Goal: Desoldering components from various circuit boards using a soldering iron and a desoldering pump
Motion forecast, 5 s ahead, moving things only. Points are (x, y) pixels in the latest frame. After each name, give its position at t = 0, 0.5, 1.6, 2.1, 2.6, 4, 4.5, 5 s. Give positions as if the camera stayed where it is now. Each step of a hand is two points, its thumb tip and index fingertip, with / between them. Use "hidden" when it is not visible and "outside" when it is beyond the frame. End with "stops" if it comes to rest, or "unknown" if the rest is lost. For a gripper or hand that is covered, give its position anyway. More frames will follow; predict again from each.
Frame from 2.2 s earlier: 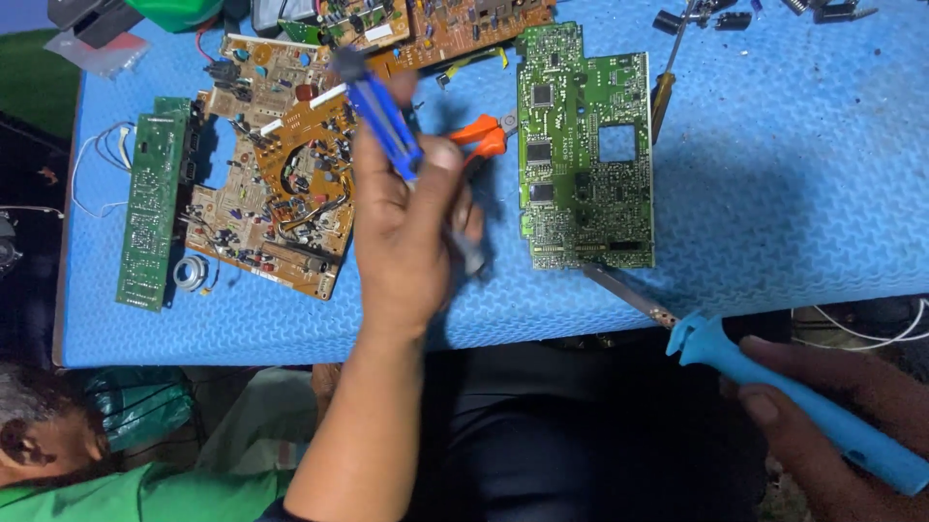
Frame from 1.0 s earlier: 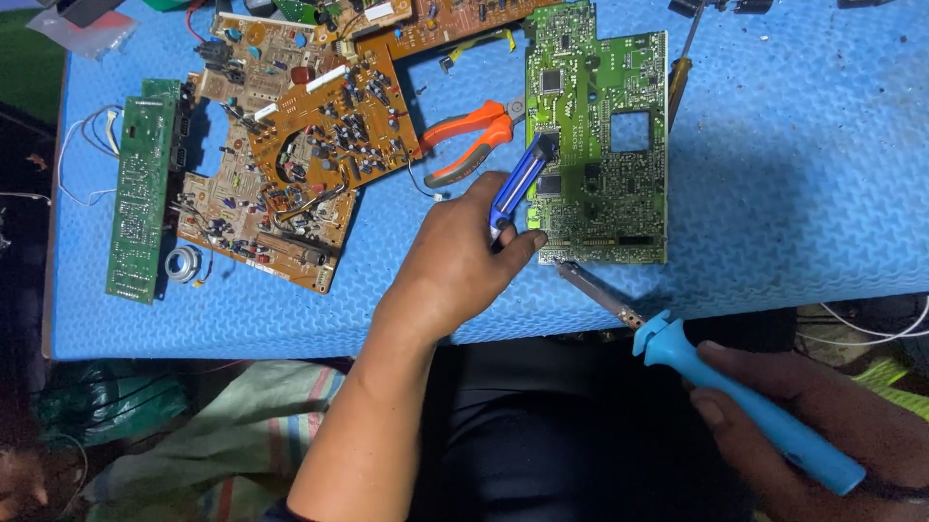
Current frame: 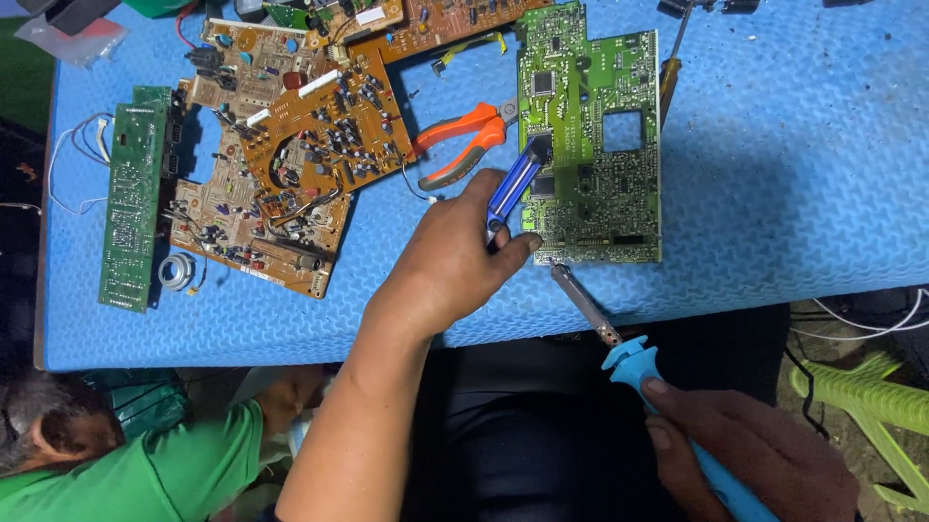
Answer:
light blue soldering iron: (653, 389) (653, 388) (680, 389) (680, 386) (692, 377) hidden (776, 362) (797, 231)
green circuit board with square cutout: (589, 145) (589, 145) (589, 145) (589, 145) (589, 145) (589, 145) (589, 145) (618, 138)
left hand: (533, 243)/(517, 201) (534, 242)/(518, 200) (535, 242)/(517, 201) (534, 243)/(518, 202) (533, 243)/(518, 200) (543, 232)/(526, 198) (547, 240)/(529, 200) (584, 229)/(557, 165)
right hand: (654, 427)/(647, 386) (654, 425)/(646, 392) (689, 428)/(677, 381) (690, 417)/(680, 375) (712, 400)/(698, 360) unknown

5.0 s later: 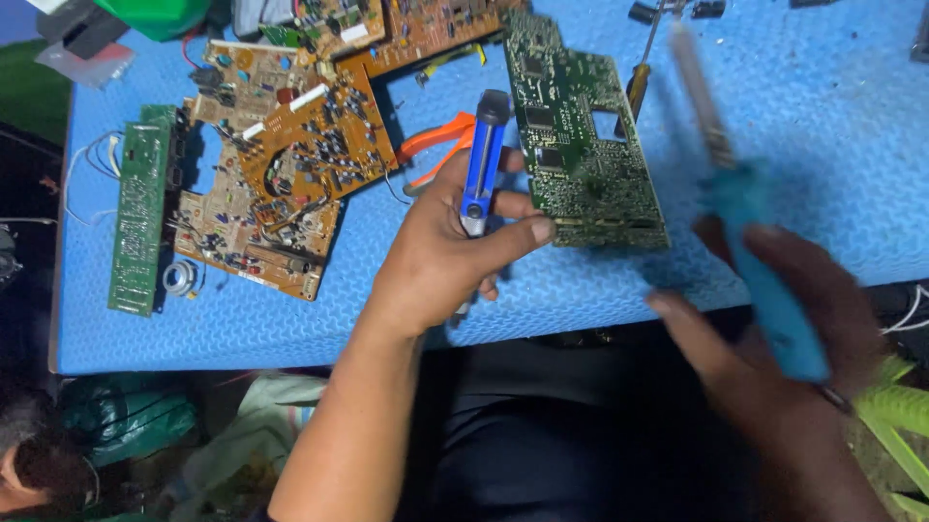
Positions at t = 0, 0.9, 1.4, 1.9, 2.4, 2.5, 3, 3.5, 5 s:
light blue soldering iron: (749, 225) (728, 97) (611, 228) (765, 290) (735, 287) (732, 283) (725, 281) (714, 275) (716, 259)
blue desoldering pump: (476, 203) (464, 178) (459, 229) (474, 231) (467, 226) (469, 225) (468, 224) (468, 225) (372, 157)
green circuit board with square cutout: (585, 142) (581, 115) (553, 165) stops
left hand: (547, 227)/(523, 168) (534, 159)/(527, 130) (509, 257)/(500, 220) (506, 265)/(501, 226) (502, 263)/(494, 230) (502, 263)/(494, 228) (504, 264)/(492, 231) (503, 265)/(491, 233) (287, 82)/(385, 179)
right hand: (661, 303)/(757, 236) (651, 169)/(725, 118) (589, 279)/(602, 252) (813, 310)/(793, 276) (774, 289)/(757, 266) (769, 284)/(753, 262) (764, 284)/(748, 261) (747, 288)/(718, 258) (733, 279)/(693, 250)

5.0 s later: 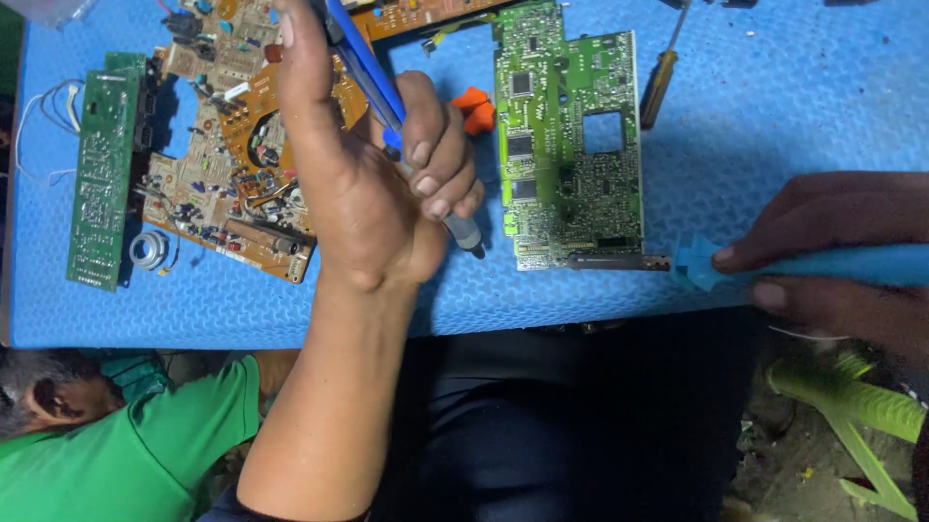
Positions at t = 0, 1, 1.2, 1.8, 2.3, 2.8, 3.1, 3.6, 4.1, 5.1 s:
light blue soldering iron: (740, 265) (745, 261) (742, 261) (742, 267) (756, 262) (749, 272) (740, 268) (743, 266) (742, 289) (745, 297)
blue desoldering pump: (395, 133) (506, 132) (513, 137) (521, 152) (456, 133) (463, 136) (464, 135) (475, 126) (479, 123) (430, 116)
left hand: (300, 33)/(405, 160) (538, 142)/(510, 44) (546, 148)/(528, 55) (553, 185)/(535, 76) (468, 126)/(441, 40) (480, 135)/(448, 51) (483, 133)/(453, 48) (493, 128)/(466, 38) (498, 121)/(473, 34) (351, 32)/(457, 122)
right hand: (757, 287)/(716, 254) (755, 285)/(715, 254) (759, 287)/(714, 252) (760, 291)/(721, 257) (789, 286)/(757, 254) (771, 299)/(744, 266) (761, 295)/(734, 265) (764, 291)/(726, 258) (761, 324)/(713, 295) (772, 326)/(711, 305)

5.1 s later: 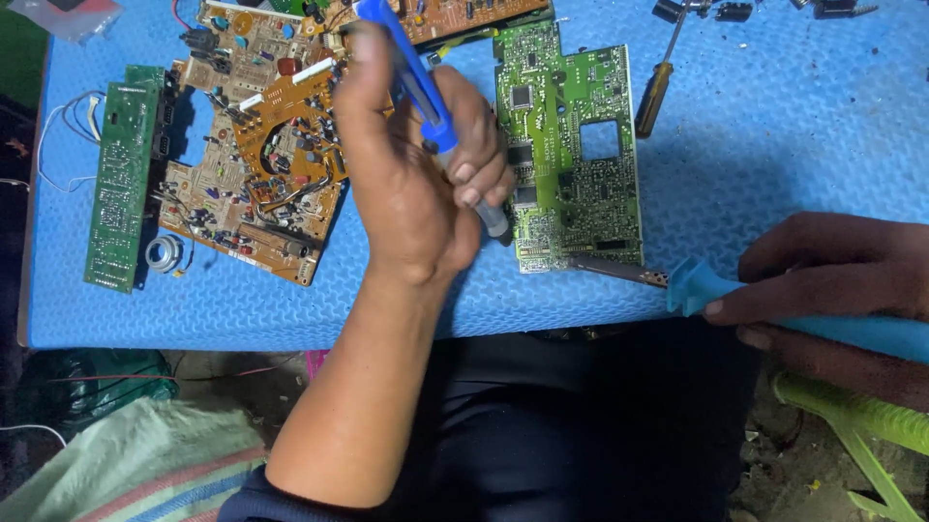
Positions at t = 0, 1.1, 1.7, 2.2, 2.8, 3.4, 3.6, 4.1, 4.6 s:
light blue soldering iron: (740, 300) (744, 307) (744, 310) (773, 252) (800, 195) (843, 199) (862, 229) (815, 218) (827, 225)
blue desoldering pump: (436, 128) (537, 129) (604, 166) (430, 174) (453, 241) (453, 220) (456, 207) (447, 226) (465, 233)
left hand: (364, 52)/(461, 132) (565, 135)/(544, 38) (620, 192)/(624, 97) (467, 166)/(460, 95) (503, 266)/(486, 240) (501, 225)/(500, 195) (499, 222)/(500, 192) (512, 242)/(499, 216) (533, 256)/(509, 229)

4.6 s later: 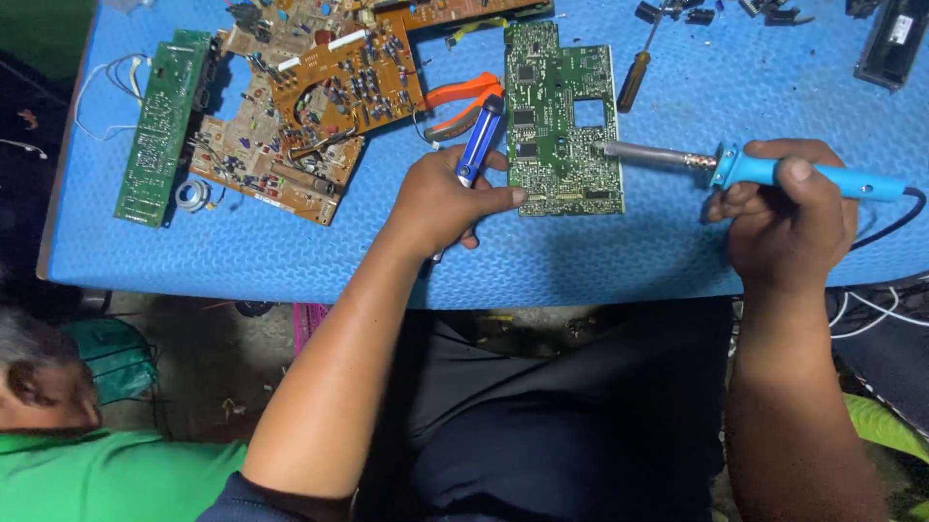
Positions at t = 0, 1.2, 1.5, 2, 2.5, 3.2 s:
light blue soldering iron: (758, 171) (734, 110) outside outside outside outside
blue desoldering pump: (466, 174) (462, 156) (473, 13) (463, 17) (449, 33) (463, 27)
green circuit board with square cutout: (563, 126) (565, 97) outside (625, 65) (585, 102) (588, 93)
left hand: (522, 194)/(503, 175) (509, 165)/(497, 145) (532, 6)/outside (522, 1)/outside (511, 14)/(509, 27) (539, 31)/(511, 11)
right hand: (787, 170)/(749, 157) (744, 140)/(746, 96) (677, 44)/outside (697, 48)/(787, 7) (683, 28)/outside (689, 31)/outside

